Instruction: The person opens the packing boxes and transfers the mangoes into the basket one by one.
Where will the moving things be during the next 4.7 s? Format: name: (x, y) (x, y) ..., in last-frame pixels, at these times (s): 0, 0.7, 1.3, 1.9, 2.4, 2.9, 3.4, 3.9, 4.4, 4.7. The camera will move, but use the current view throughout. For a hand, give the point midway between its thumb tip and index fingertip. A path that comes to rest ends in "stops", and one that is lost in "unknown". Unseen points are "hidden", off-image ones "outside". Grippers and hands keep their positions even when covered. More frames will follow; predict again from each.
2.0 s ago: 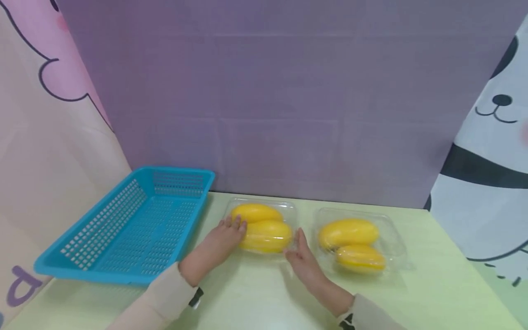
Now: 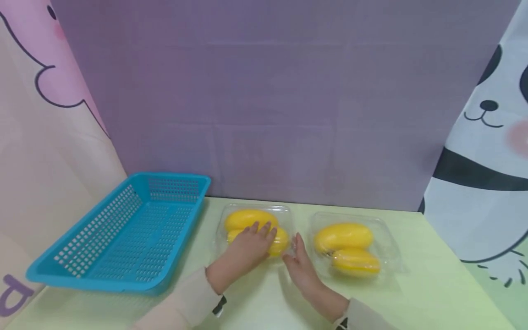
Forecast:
clear plastic clamshell box: (256, 233) (254, 233) (254, 231) (256, 231) (256, 230) (256, 227) (255, 222) (255, 219) stops
left hand: (273, 241) (278, 240) (278, 238) (279, 236) (279, 229) (278, 214) (276, 184) (274, 170) (272, 165) (275, 165)

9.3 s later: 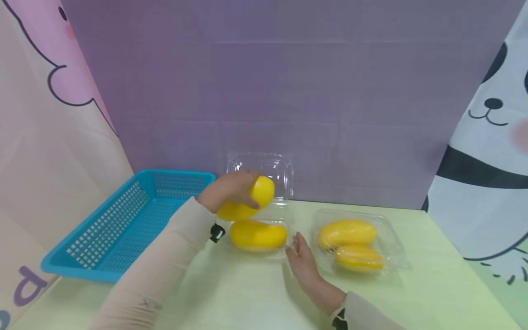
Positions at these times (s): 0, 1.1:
yellow mango: (247, 199) (186, 190)
left hand: (262, 193) (197, 182)

